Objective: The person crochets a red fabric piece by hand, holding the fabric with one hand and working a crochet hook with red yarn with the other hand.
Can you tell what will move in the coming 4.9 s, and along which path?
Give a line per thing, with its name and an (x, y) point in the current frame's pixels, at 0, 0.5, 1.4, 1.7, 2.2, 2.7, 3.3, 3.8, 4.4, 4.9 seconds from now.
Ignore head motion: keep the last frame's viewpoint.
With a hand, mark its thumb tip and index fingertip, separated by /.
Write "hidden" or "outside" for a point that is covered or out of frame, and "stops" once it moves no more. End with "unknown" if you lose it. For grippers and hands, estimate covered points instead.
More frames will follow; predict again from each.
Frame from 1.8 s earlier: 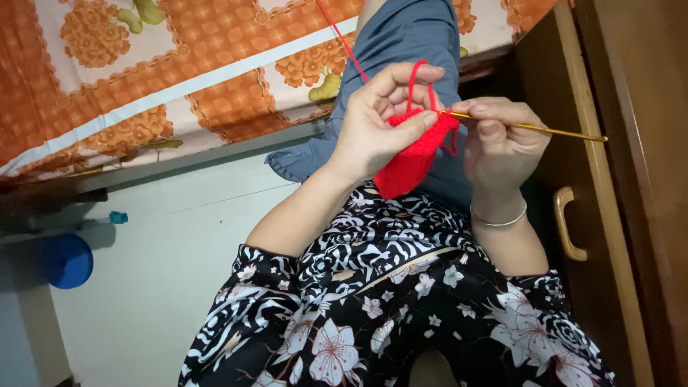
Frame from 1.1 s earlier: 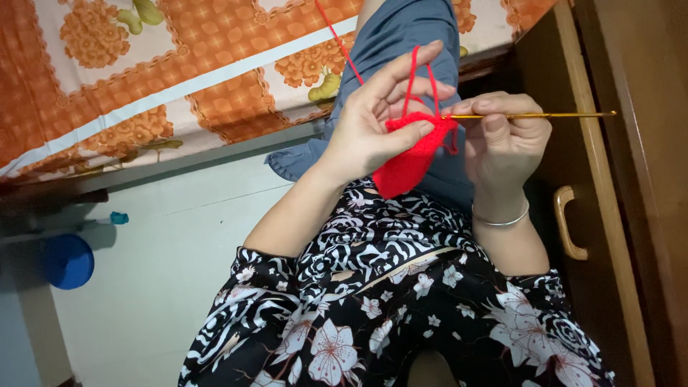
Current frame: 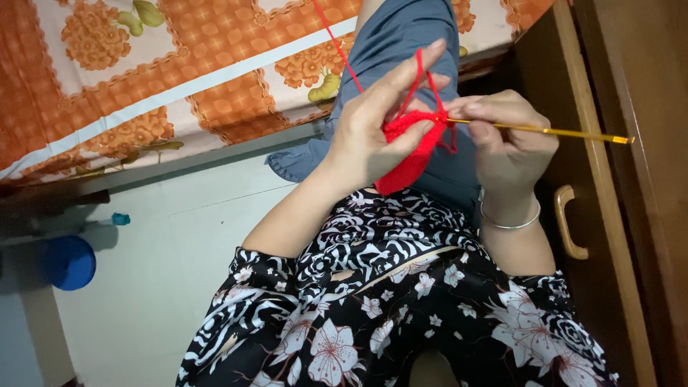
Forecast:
red crocheted fabric with working yarn: (412, 157) (414, 154) (422, 150) (416, 154) (413, 147) (425, 147) (419, 145) (410, 145) (405, 141) (409, 137)
gold crochet hook: (535, 129) (538, 121) (475, 155) (483, 167) (532, 134) (516, 114) (499, 94) (513, 117) (540, 109) (516, 82)
left hand: (430, 125)/(432, 53) (431, 120)/(438, 59) (441, 113)/(408, 34) (439, 122)/(441, 46) (431, 114)/(438, 46) (440, 104)/(453, 69) (436, 106)/(426, 50) (439, 111)/(422, 38) (429, 119)/(440, 46) (423, 118)/(449, 50)
right hand: (464, 122)/(471, 108) (473, 119)/(479, 107) (448, 107)/(462, 103) (450, 128)/(466, 121) (498, 127)/(491, 112) (476, 102)/(479, 88) (489, 91)/(486, 74) (468, 109)/(472, 96) (487, 105)/(485, 90) (496, 92)/(481, 88)

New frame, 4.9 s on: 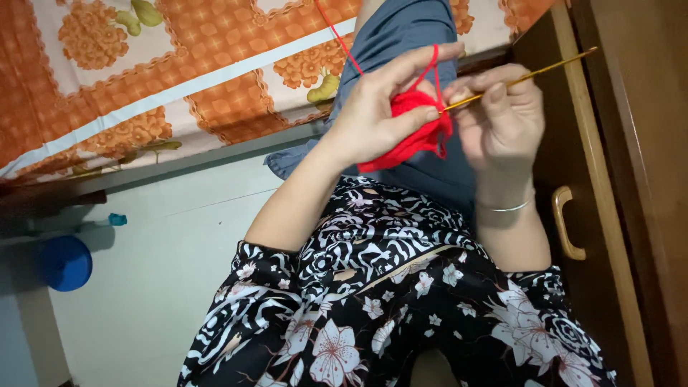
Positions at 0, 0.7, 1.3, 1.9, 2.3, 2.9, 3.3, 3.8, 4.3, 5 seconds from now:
red crocheted fabric with working yarn: (410, 135) (408, 139) (410, 141) (438, 121) (467, 131) (469, 129) (468, 125) (463, 151) (430, 172) (432, 169)
gold crochet hook: (517, 81) (525, 81) (512, 94) (458, 49) (440, 51) (427, 53) (424, 41) (475, 90) (551, 118) (540, 126)
left hand: (424, 117)/(450, 48) (419, 104)/(431, 38) (426, 106)/(433, 36) (384, 68)/(364, 21) (385, 77)/(379, 43) (383, 59)/(390, 44) (375, 54)/(379, 40) (399, 47)/(407, 27) (487, 72)/(517, 33) (452, 167)/(481, 88)
right hand: (497, 90)/(482, 87) (497, 87)/(491, 73) (459, 98)/(453, 89) (475, 104)/(472, 79) (438, 121)/(434, 110) (399, 126)/(406, 79) (401, 143)/(395, 126) (415, 141)/(416, 119) (478, 121)/(490, 104) (506, 131)/(516, 121)

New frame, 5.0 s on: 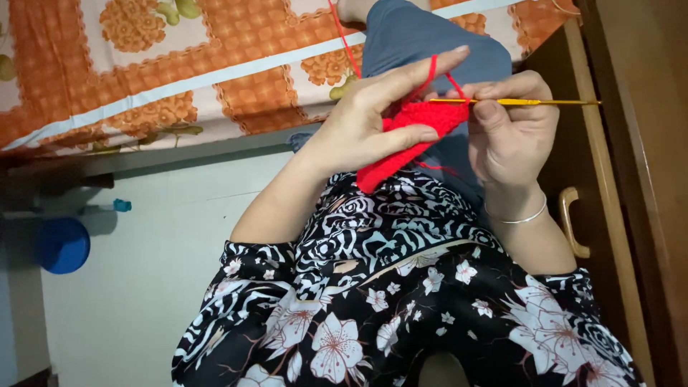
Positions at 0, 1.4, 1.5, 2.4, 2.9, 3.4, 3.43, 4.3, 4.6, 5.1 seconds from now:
red crocheted fabric with working yarn: (414, 138) (416, 135) (416, 137) (418, 134) (421, 130) (422, 124) (422, 123) (423, 147) (420, 145) (428, 140)
gold crochet hook: (514, 102) (509, 113) (514, 110) (526, 110) (530, 114) (511, 142) (510, 143) (510, 163) (524, 149) (516, 114)
left hand: (433, 138)/(457, 57) (432, 121)/(433, 52) (430, 121)/(433, 54) (430, 121)/(437, 57) (430, 120)/(435, 59) (432, 116)/(436, 67) (434, 117)/(435, 65) (440, 118)/(445, 61) (439, 119)/(444, 66) (439, 118)/(444, 70)
right hand: (483, 107)/(493, 99) (473, 113)/(484, 102) (479, 112)/(487, 101) (485, 112)/(497, 105) (476, 110)/(494, 107) (455, 119)/(476, 116) (455, 119)/(474, 116) (470, 140)/(476, 129) (486, 139)/(489, 126) (490, 108)/(481, 102)

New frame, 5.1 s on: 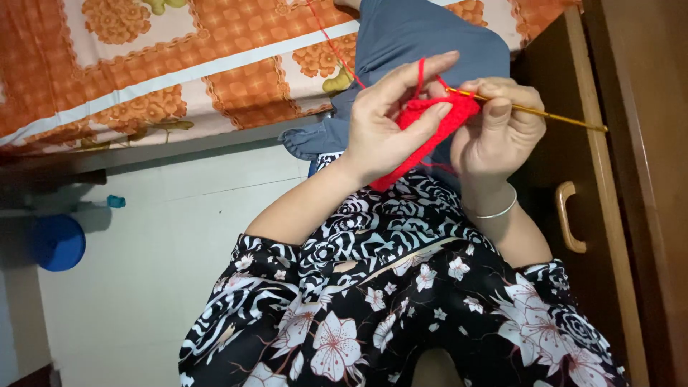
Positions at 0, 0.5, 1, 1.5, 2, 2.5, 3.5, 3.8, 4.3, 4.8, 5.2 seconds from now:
red crocheted fabric with working yarn: (430, 137) (442, 120) (428, 138) (433, 141) (432, 138) (424, 140) (443, 127) (441, 130) stops
gold crochet hook: (527, 109) (523, 134) (529, 119) (514, 103) (521, 102) (510, 97) (555, 69) (548, 75) (553, 81) (553, 83) (542, 96)
left hand: (442, 112)/(449, 60) (446, 105)/(454, 72) (441, 114)/(439, 58) (449, 120)/(467, 103) (441, 105)/(447, 74) (435, 110)/(445, 62) (451, 91)/outside (450, 95)/(465, 7) (447, 99)/(460, 14) (443, 100)/(457, 20) (445, 83)/(446, 26)
right hand: (499, 103)/(488, 94) (472, 106)/(497, 108) (485, 109)/(507, 106) (484, 91)/(481, 84) (484, 98)/(492, 92) (486, 97)/(487, 89) (498, 70)/(506, 59) (497, 75)/(501, 63) (500, 84)/(504, 69) (501, 86)/(504, 72) (508, 95)/(512, 83)

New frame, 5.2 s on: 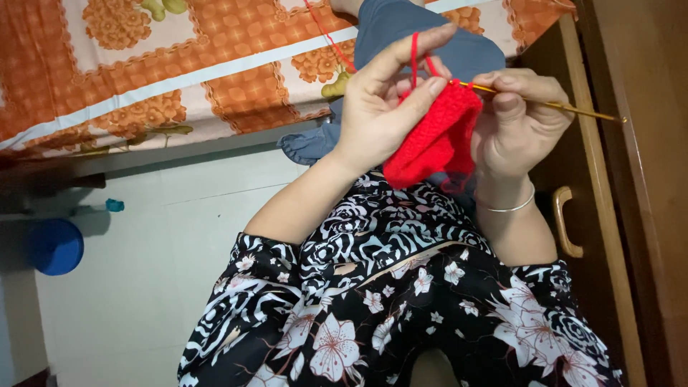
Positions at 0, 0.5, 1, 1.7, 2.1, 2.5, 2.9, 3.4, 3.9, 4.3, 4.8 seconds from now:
gold crochet hook: (536, 101) (540, 116) (539, 109) (541, 111) (533, 117) (538, 111) (542, 101) (552, 92) (566, 90) (567, 88) (547, 133)
left hand: (442, 88)/(442, 33) (440, 94)/(444, 43) (437, 96)/(434, 32) (442, 107)/(438, 34) (442, 110)/(438, 38) (433, 100)/(414, 23) (445, 114)/(403, 13) (438, 110)/(406, 12) (438, 110)/(411, 11) (439, 109)/(412, 13) (441, 103)/(402, 18)
right hand: (503, 100)/(507, 88) (496, 104)/(499, 95) (503, 105)/(504, 96) (505, 111)/(505, 98) (500, 116)/(485, 98) (508, 108)/(494, 95) (511, 101)/(498, 92) (521, 100)/(500, 96) (518, 102)/(496, 99) (521, 101)/(503, 94) (478, 108)/(475, 101)

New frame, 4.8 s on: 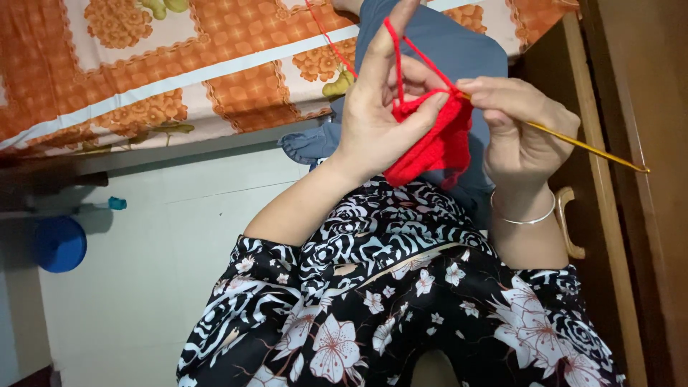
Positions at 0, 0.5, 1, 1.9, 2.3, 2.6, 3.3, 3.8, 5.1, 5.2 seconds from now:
red crocheted fabric with working yarn: (434, 139) (434, 137) (437, 148) (433, 139) (435, 162) (434, 143) (425, 145) (421, 157) (404, 141) (403, 143)
gold crochet hook: (552, 131) (530, 140) (509, 147) (538, 97) (522, 85) (499, 82) (512, 102) (482, 85) (554, 126) (556, 123)
left hand: (443, 101)/(404, 14) (444, 97)/(398, 4) (457, 108)/(430, 19) (457, 103)/(445, 16) (468, 121)/(490, 99) (455, 101)/(443, 48) (440, 112)/(428, 34) (452, 127)/(457, 116) (435, 132)/(444, 28) (435, 134)/(448, 32)
right hand: (480, 105)/(478, 98) (470, 108)/(471, 93) (481, 131)/(474, 108) (524, 102)/(499, 96) (514, 81)/(488, 69) (512, 80)/(498, 69) (499, 102)/(482, 87) (488, 79)/(475, 68) (498, 124)/(486, 114) (498, 116)/(488, 115)

